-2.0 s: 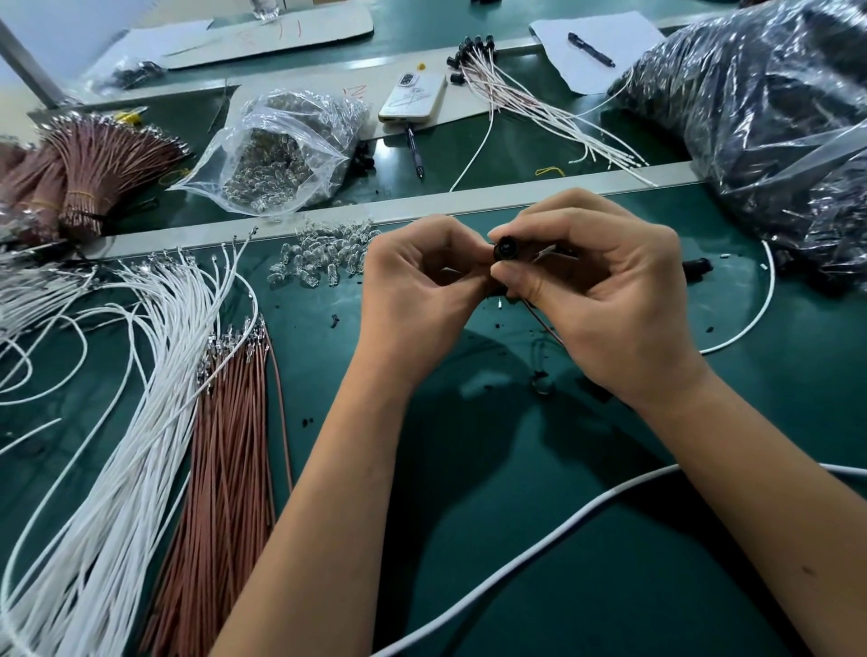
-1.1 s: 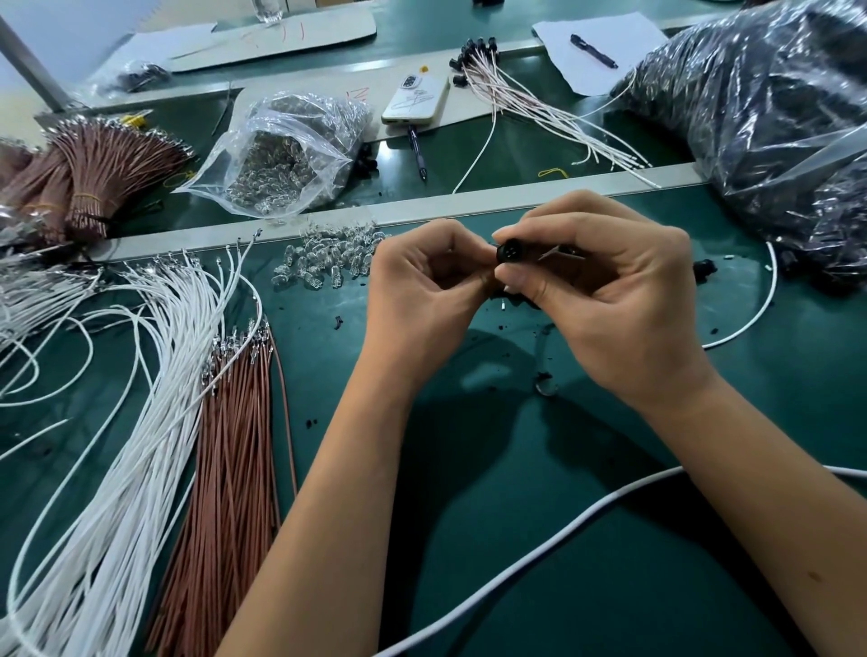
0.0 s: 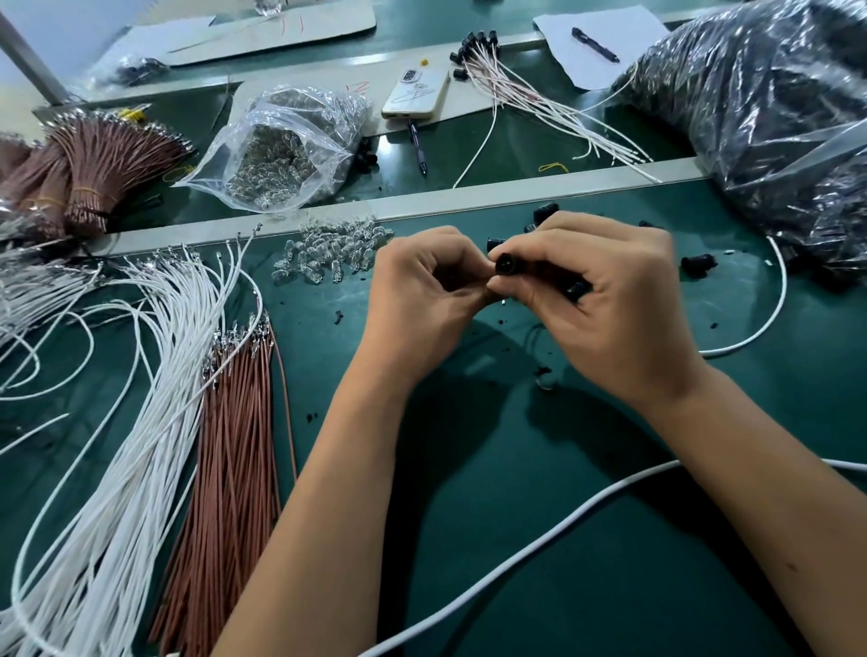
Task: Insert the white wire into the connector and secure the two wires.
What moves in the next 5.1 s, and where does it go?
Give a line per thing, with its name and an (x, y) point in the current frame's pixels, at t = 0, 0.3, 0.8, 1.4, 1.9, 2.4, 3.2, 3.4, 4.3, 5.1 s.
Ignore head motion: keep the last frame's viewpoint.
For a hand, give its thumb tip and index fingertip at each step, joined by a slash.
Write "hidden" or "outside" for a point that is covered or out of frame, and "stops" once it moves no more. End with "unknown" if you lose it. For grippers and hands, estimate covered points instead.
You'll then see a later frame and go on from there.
black connector socket: (507, 264) (516, 254) (517, 250) (482, 210) (349, 196) (461, 232) (509, 261) (510, 259) (509, 268) (508, 270)
thin white wire: (713, 352) (710, 350) (712, 349) (573, 333) (517, 353) (554, 398) (559, 438) (559, 439) (568, 458) (568, 459)
thin brown wire: hidden hidden hidden (538, 335) (434, 344) (434, 396) (421, 394) (421, 395) (419, 412) (417, 415)
left hand: (512, 283)/(489, 289) (517, 274)/(493, 280) (514, 270)/(501, 280) (491, 260)/(470, 221) (357, 226)/(350, 209) (438, 259)/(449, 239) (476, 276)/(487, 260) (466, 269)/(488, 258) (504, 283)/(496, 272) (502, 286)/(494, 277)
right hand: (498, 268)/(506, 257) (508, 256)/(515, 247) (508, 253)/(515, 246) (466, 218)/(481, 237) (395, 240)/(389, 252) (491, 211)/(501, 211) (530, 252)/(525, 253) (530, 251)/(528, 248) (521, 259)/(528, 262) (518, 266)/(528, 268)

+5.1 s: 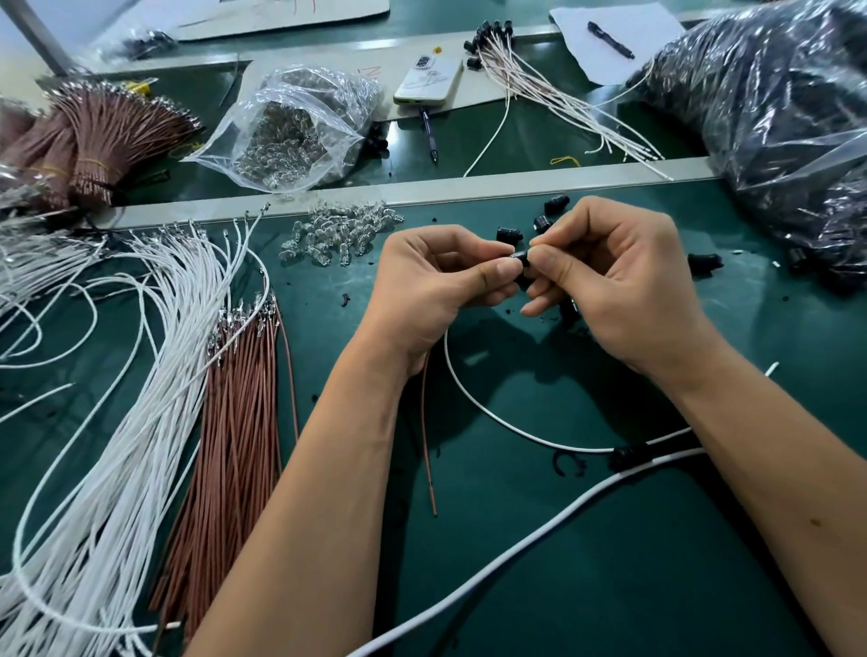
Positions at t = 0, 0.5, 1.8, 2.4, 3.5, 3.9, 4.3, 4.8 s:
black connector socket: (520, 259) (522, 247) (506, 232) (496, 220) (504, 242) (511, 251) (516, 260) (517, 259)
thin white wire: (572, 448) (575, 448) (578, 438) (610, 422) (558, 352) (577, 370) (579, 380) (574, 382)
thin brown wire: (423, 400) (432, 388) (428, 367) (458, 341) (435, 359) (428, 382) (419, 384) (420, 384)
small clear bulb: hidden hidden (561, 207) (525, 217) (519, 239) hidden hidden hidden
left hand: (513, 274)/(506, 265) (508, 266)/(506, 254) (499, 252)/(495, 239) (497, 246)/(502, 211) (498, 266)/(500, 240) (502, 272)/(500, 254) (506, 277)/(503, 257) (509, 275)/(504, 254)
right hand: (530, 255)/(540, 257) (534, 239)/(536, 244) (572, 198)/(574, 212) (554, 211)/(541, 206) (536, 235)/(536, 249) (534, 247)/(538, 252) (538, 261)/(542, 264) (531, 260)/(538, 264)

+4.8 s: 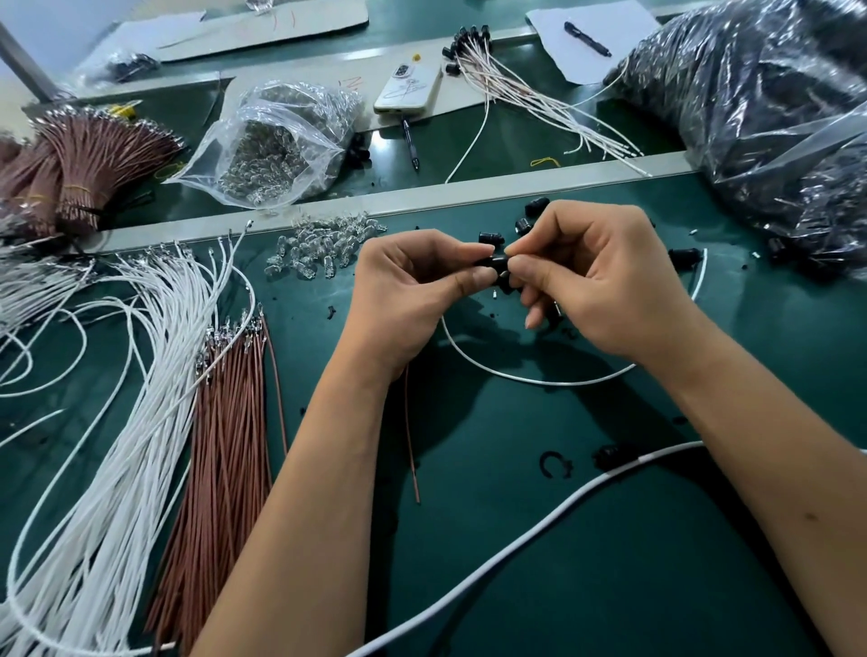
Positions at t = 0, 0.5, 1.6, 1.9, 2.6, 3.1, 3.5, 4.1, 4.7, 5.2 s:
black connector socket: (496, 264) (498, 262) (499, 252) (493, 263) (497, 267) (493, 266) (489, 271) (491, 261) (474, 237) (477, 241)
thin white wire: (558, 383) (561, 387) (568, 408) (564, 410) (570, 416) (572, 420) (568, 412) (592, 404) (583, 379) (543, 353)
thin brown wire: (406, 393) (411, 395) (414, 397) (405, 401) (406, 407) (405, 411) (405, 415) (416, 399) (426, 359) (422, 373)
small clear bulb: hidden hidden (511, 248) hidden hidden hidden hidden hidden (510, 225) (489, 243)
left hand: (490, 280)/(483, 259) (494, 279)/(488, 260) (497, 276)/(486, 264) (498, 284)/(486, 272) (505, 290)/(483, 279) (503, 291)/(475, 282) (501, 289)/(469, 285) (504, 281)/(486, 264) (494, 268)/(465, 242) (497, 267)/(468, 244)
right hand: (510, 265)/(517, 268) (509, 263)/(518, 266) (517, 254)/(515, 250) (513, 262)/(514, 261) (512, 257)/(510, 268) (508, 255)/(507, 268) (503, 263)/(510, 277) (505, 247)/(505, 253) (535, 218)/(531, 212) (513, 233)/(506, 226)

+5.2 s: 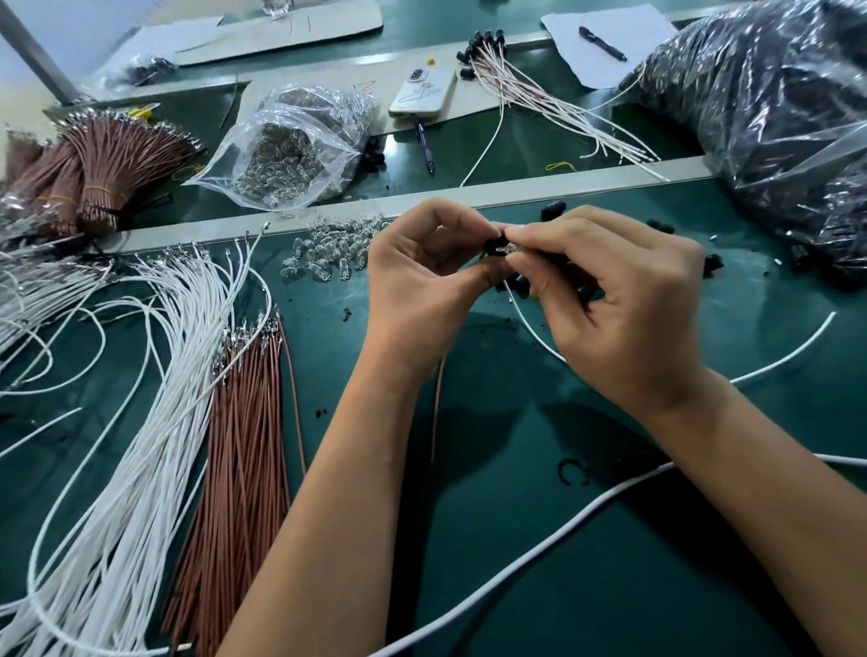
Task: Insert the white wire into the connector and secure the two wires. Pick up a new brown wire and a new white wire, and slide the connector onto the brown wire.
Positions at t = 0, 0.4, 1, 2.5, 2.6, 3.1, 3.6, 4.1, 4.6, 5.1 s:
black connector socket: (496, 245) (497, 252) (502, 255) (519, 259) (522, 257) (524, 240) (531, 239) hidden hidden hidden
thin white wire: (562, 359) (707, 354) (701, 345) (617, 390) (619, 391) (627, 394) (630, 395) (536, 169) (652, 100) hidden
thin brown wire: (439, 377) (439, 391) (439, 429) hidden hidden hidden hidden (519, 158) hidden hidden
small clear bulb: (509, 248) hidden hidden (527, 250) (529, 249) (535, 230) (541, 229) hidden hidden hidden
left hand: (515, 272)/(487, 248) (511, 270)/(491, 255) (517, 267)/(486, 264) (530, 277)/(507, 269) (533, 277)/(508, 268) (534, 264)/(506, 258) (538, 264)/(506, 263) (525, 63)/(483, 99) (493, 81)/(497, 103) (520, 214)/(510, 207)
right hand: (534, 238)/(527, 231) (530, 241)/(525, 243) (530, 247)/(527, 251) (535, 250)/(537, 263) (537, 250)/(539, 262) (557, 232)/(527, 221) (539, 245)/(533, 219) (537, 204)/(530, 235) (542, 20)/(533, 55) (494, 108)/(498, 94)

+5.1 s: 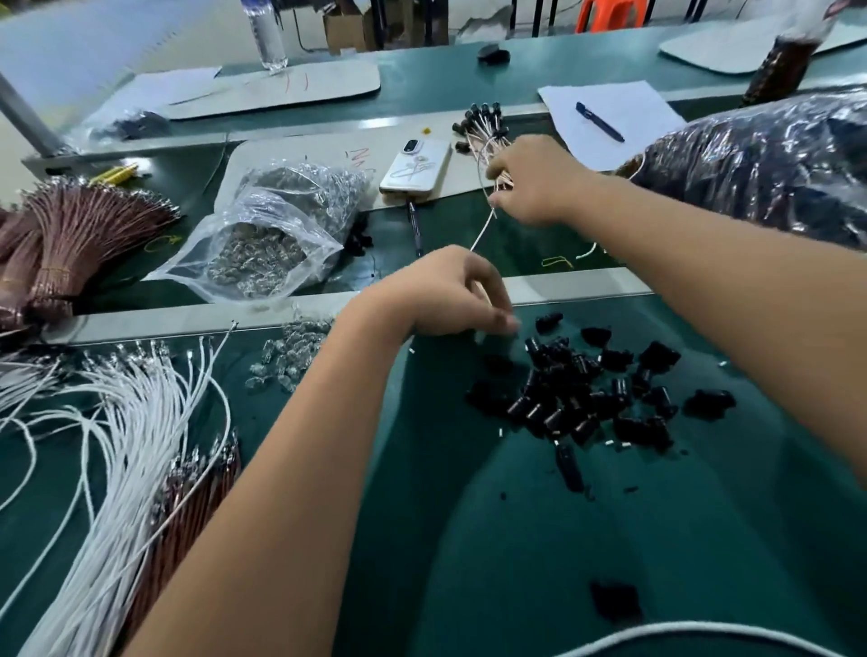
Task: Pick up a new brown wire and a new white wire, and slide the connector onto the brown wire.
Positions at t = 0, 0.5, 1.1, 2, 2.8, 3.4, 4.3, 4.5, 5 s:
black connector socket: hidden (384, 321) hidden hidden hidden hidden (458, 370) (464, 373) (475, 373)
thin brown wire: hidden hidden hidden (551, 330) (621, 343) (646, 362) (652, 357) (660, 360) (658, 362)
left hand: (513, 328)/(503, 318) (389, 327)/(381, 310) (153, 370)/(133, 372) (400, 338)/(391, 371) (459, 382)/(452, 386) (475, 394)/(455, 389) (440, 374)/(457, 368) (444, 377)/(462, 370) (457, 383)/(467, 371)
right hand: (488, 197)/(493, 180) (418, 383)/(424, 385) (220, 530)/(223, 553) (526, 344)/(527, 328) (584, 342)/(589, 337) (527, 375)/(541, 373) (575, 351)/(591, 346) (571, 353)/(587, 349) (558, 358)/(578, 364)

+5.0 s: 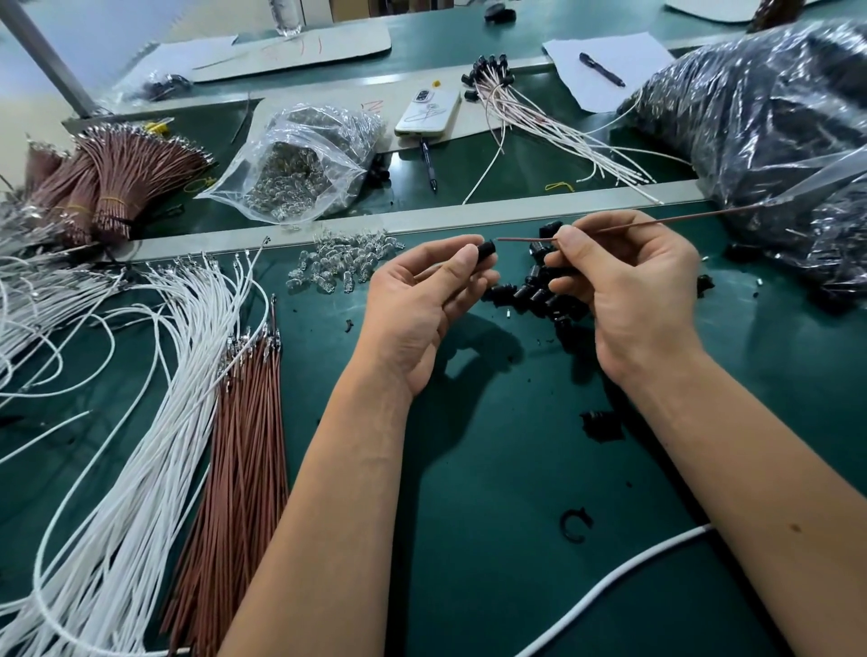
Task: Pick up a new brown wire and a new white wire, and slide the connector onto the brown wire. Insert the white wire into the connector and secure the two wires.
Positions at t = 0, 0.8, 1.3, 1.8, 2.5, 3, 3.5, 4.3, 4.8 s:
black connector socket: (486, 249) (502, 255) (521, 276) (478, 259) (488, 257) (394, 225) (241, 255) (234, 294) (404, 294)
thin brown wire: (639, 224) (643, 227) (622, 183) (493, 260) (452, 243) (464, 228) (270, 304) (288, 288) (389, 312)
thin white wire: hidden hidden hidden hidden hidden hidden hidden (266, 276) (470, 235)
left hand: (471, 258)/(479, 249) (491, 266)/(490, 253) (526, 292)/(518, 276) (473, 240)/(457, 254) (489, 232)/(464, 257) (387, 218)/(377, 229) (224, 226)/(224, 240) (242, 259)/(229, 272) (440, 266)/(412, 263)
right hand: (556, 233)/(573, 233) (534, 254)/(550, 254) (529, 252)/(538, 255) (508, 250)/(501, 280) (505, 262)/(509, 276) (557, 241)/(559, 264) (343, 291)/(365, 321) (282, 199)/(291, 203) (518, 108)/(514, 114)

